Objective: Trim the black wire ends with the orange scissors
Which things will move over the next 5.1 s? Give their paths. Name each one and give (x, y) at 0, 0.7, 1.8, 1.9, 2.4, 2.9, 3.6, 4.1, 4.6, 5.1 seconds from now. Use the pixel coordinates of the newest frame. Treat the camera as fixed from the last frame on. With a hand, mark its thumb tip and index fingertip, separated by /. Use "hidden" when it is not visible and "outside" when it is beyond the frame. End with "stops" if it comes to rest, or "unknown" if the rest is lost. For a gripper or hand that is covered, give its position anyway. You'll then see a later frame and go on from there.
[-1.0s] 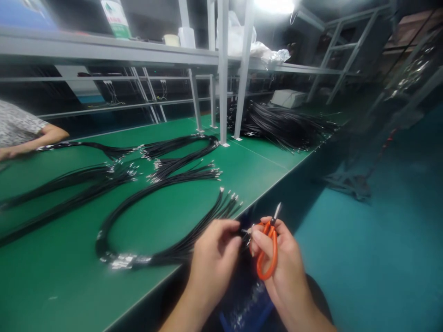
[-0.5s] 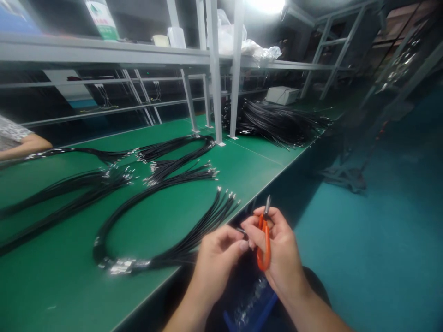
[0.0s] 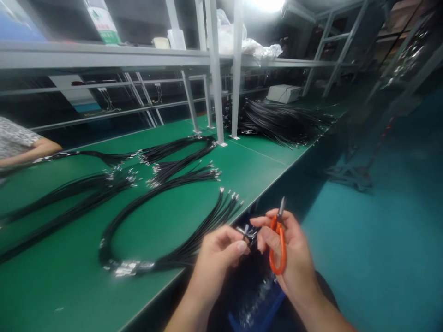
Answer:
orange-handled scissors: (278, 235) (260, 249) (266, 270) (265, 269) (264, 271) (268, 276) (273, 245) (281, 262) (274, 255) (291, 247)
black cable: (243, 234) (243, 234) (243, 234) (243, 234) (244, 236) (246, 234) (254, 232) (245, 231) (244, 232) (247, 237)
left hand: (247, 242)/(243, 248) (243, 237)/(241, 244) (246, 239)/(245, 242) (246, 238)/(245, 241) (245, 240)/(245, 245) (245, 238)/(247, 240) (250, 239)/(252, 246) (245, 234)/(242, 240) (246, 238)/(243, 244) (248, 245)/(247, 241)
right hand: (259, 226)/(266, 217) (252, 242)/(259, 228) (243, 255)/(246, 263) (248, 257)/(248, 264) (245, 267)/(249, 263) (251, 275)/(256, 266) (254, 232)/(267, 221) (268, 274)/(259, 260) (257, 263)/(254, 256) (267, 246)/(270, 235)

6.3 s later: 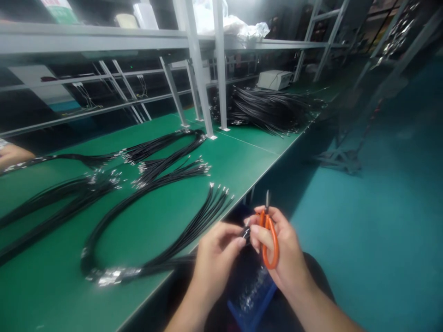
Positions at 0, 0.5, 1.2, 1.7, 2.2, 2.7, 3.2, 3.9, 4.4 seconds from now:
orange-handled scissors: (269, 229) (268, 233) (255, 239) (254, 235) (252, 233) (252, 233) (252, 229) (244, 245) (248, 269)
black cable: (244, 233) (245, 235) (236, 233) (232, 232) (224, 227) (229, 231) (228, 230) (227, 232) (222, 227)
left hand: (243, 239)/(247, 238) (244, 241)/(248, 245) (238, 235)/(236, 234) (231, 229)/(231, 234) (219, 229)/(222, 223) (227, 237)/(230, 235) (231, 235)/(231, 240) (229, 236)/(228, 242) (223, 233)/(223, 233)
right hand: (250, 225)/(259, 213) (249, 223)/(259, 215) (237, 231)/(248, 223) (239, 229)/(245, 221) (237, 226)/(243, 219) (236, 225)/(245, 217) (229, 223)/(243, 213) (231, 231)/(237, 221) (226, 276)/(230, 261)

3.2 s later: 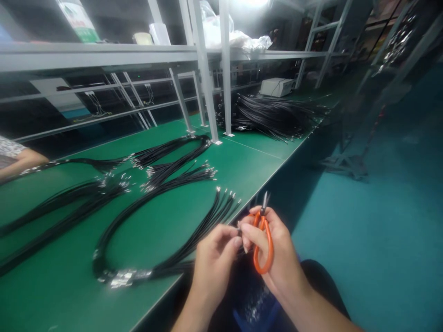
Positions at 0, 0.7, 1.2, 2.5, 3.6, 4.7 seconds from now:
orange-handled scissors: (264, 231) (255, 246) (260, 271) (262, 275) (271, 239) (282, 236)
black cable: (239, 231) (238, 233) (233, 229) (237, 233) (248, 235) (262, 247)
left hand: (242, 237)/(241, 241) (241, 238)/(239, 243) (233, 234)/(234, 235) (238, 237)/(238, 238) (245, 241)/(247, 246) (259, 255)/(264, 258)
right hand: (241, 224)/(253, 215) (242, 233)/(248, 223) (238, 277)/(241, 262) (241, 278)/(245, 268) (254, 231)/(264, 218) (265, 226)/(273, 214)

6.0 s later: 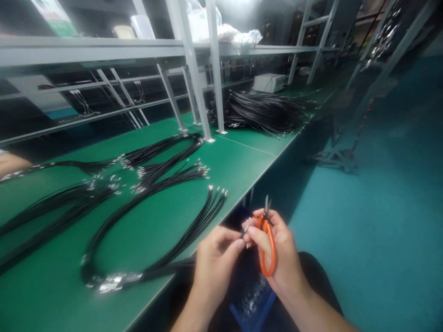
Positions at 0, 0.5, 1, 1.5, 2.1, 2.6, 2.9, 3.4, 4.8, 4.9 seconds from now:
orange-handled scissors: (267, 234) (258, 237) (254, 239) (254, 238) (253, 238) (253, 237) (253, 236) (255, 231) (249, 247) (249, 268)
black cable: (244, 235) (236, 238) (230, 235) (229, 232) (230, 230) (230, 231) (229, 234) (226, 233) (219, 230) (218, 228)
left hand: (245, 239)/(247, 243) (237, 237)/(234, 241) (228, 230)/(231, 238) (228, 229)/(227, 235) (228, 227)/(226, 231) (222, 233)/(228, 230) (227, 241)/(230, 237) (227, 238)/(227, 245) (221, 235)/(221, 236) (218, 234)/(218, 232)
right hand: (248, 226)/(257, 216) (239, 231)/(248, 222) (234, 233)/(241, 226) (235, 232)/(240, 225) (235, 231)/(239, 224) (235, 229)/(239, 222) (235, 228)/(240, 221) (236, 221)/(244, 216) (238, 247)/(239, 232) (234, 262)/(235, 241)

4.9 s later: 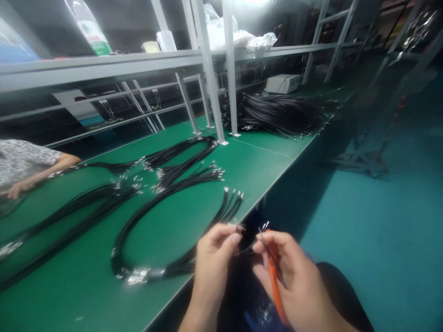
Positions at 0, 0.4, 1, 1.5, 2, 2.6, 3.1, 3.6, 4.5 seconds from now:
orange-handled scissors: (273, 271) (267, 272) (265, 271) (272, 278) (270, 275) (273, 283) (280, 240) (277, 237) (282, 265)
black cable: (239, 229) (239, 232) (243, 234) (243, 233) (245, 234) (247, 232) (255, 236) (258, 238) (246, 231)
left hand: (239, 234)/(238, 233) (238, 236)/(236, 236) (244, 239)/(240, 238) (244, 238)/(245, 237) (245, 239)/(247, 240) (245, 237)/(248, 237) (251, 242)/(254, 244) (254, 242)/(257, 247) (244, 236)/(244, 241)
right hand: (257, 264)/(257, 242) (243, 269)/(253, 263) (242, 264)/(252, 260) (249, 280)/(258, 271) (247, 270)/(258, 265) (256, 284)/(262, 271) (259, 233)/(271, 222) (261, 226)/(275, 218) (277, 272)/(264, 262)

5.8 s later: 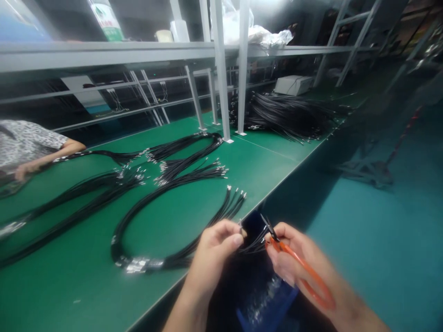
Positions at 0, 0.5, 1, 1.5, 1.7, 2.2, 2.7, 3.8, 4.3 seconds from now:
orange-handled scissors: (289, 255) (266, 247) (284, 236) (285, 237) (299, 224) (287, 237) (283, 238) (273, 238) (271, 237)
black cable: hidden (226, 219) (247, 220) (263, 240) (259, 234) (261, 237) (260, 239) (251, 230) (251, 229)
left hand: (244, 236)/(243, 238) (227, 233)/(228, 232) (238, 234)/(241, 229) (264, 244)/(258, 249) (261, 243)/(254, 247) (263, 244)/(256, 250) (260, 243)/(260, 249) (251, 233)/(249, 232) (250, 232)/(247, 235)
right hand: (273, 250)/(270, 244) (255, 234)/(258, 224) (268, 228)/(274, 222) (267, 225)/(277, 214) (277, 215)/(287, 208) (267, 225)/(278, 216) (266, 231)/(270, 222) (258, 231)/(264, 225) (255, 230)/(261, 224)

